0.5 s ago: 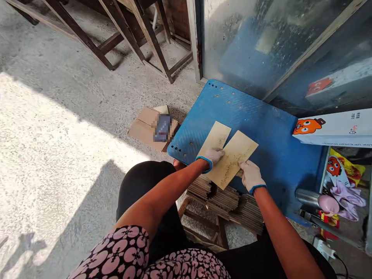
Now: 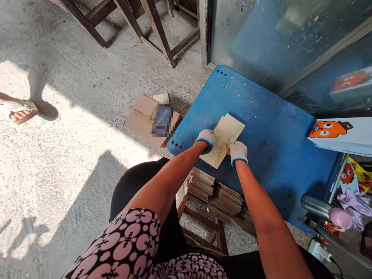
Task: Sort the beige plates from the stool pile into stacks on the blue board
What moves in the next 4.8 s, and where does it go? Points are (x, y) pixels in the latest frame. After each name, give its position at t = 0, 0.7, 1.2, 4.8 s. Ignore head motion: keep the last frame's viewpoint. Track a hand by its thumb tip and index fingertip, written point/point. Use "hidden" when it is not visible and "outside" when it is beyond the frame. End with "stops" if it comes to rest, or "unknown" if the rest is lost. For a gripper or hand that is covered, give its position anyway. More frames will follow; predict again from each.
beige rectangular plate: (223, 141) (221, 141) (222, 141) (220, 134)

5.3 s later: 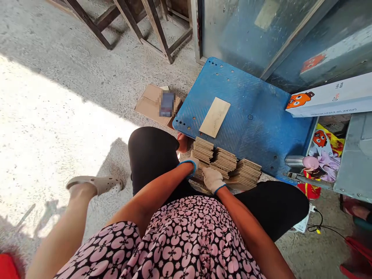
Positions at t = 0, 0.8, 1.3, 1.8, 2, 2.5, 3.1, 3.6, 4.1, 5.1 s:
beige rectangular plate: hidden (225, 155) (214, 138) (216, 118) (215, 117) (215, 115) (216, 114) (213, 115) stops
right hand: (204, 174)/(203, 174) (253, 144)/(248, 142) (224, 137)/(222, 136) (223, 122)/(222, 120) (222, 120)/(221, 119) (222, 120)/(221, 122) (224, 128)/(223, 135) (204, 166)/(205, 165) (200, 169)/(201, 170) (225, 154)/(223, 154)

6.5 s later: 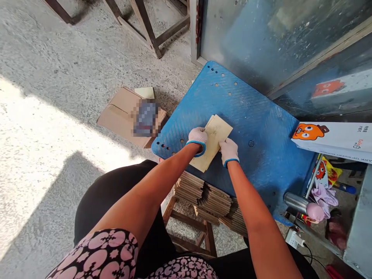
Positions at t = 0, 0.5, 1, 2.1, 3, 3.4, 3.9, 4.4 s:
beige rectangular plate: hidden hidden hidden hidden (178, 216) (208, 210) (210, 161) (212, 142)
left hand: (205, 134)/(206, 132) (204, 136)/(203, 135) (210, 138)/(206, 132) (198, 179)/(198, 172) (194, 169)/(198, 162) (210, 199)/(205, 194) (212, 143)/(209, 150) (208, 138)/(204, 133)

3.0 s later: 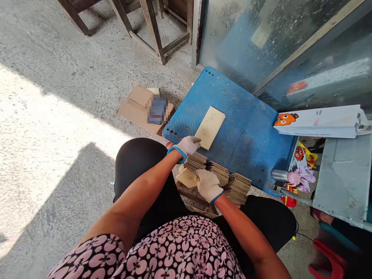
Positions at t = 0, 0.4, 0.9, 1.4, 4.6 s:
beige rectangular plate: (188, 178) (213, 159) (211, 134) (211, 128) (210, 125)
left hand: (199, 145)/(201, 142) (213, 159)/(208, 161) (211, 125)/(209, 132) (207, 125)/(203, 122) (199, 153)/(200, 148)
right hand: (197, 178)/(196, 178) (231, 155)/(227, 151) (223, 131)/(221, 132) (217, 129)/(216, 126) (192, 183)/(192, 183)

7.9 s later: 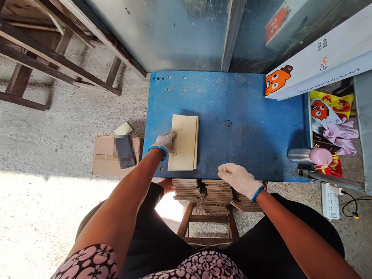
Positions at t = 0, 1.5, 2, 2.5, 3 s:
beige rectangular plate: hidden (188, 141) (189, 143) (194, 150) (194, 150)
right hand: (219, 174)/(219, 173) (218, 174)/(218, 175) (219, 174)/(219, 174) (219, 180)/(220, 181) (220, 183)/(221, 183)

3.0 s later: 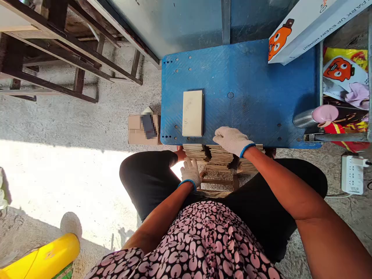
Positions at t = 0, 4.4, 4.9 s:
left hand: (203, 174)/(192, 160) (202, 119)/(181, 107) (198, 141)/(189, 131)
right hand: (214, 139)/(217, 140) (209, 131)/(210, 136) (209, 129)/(212, 135)

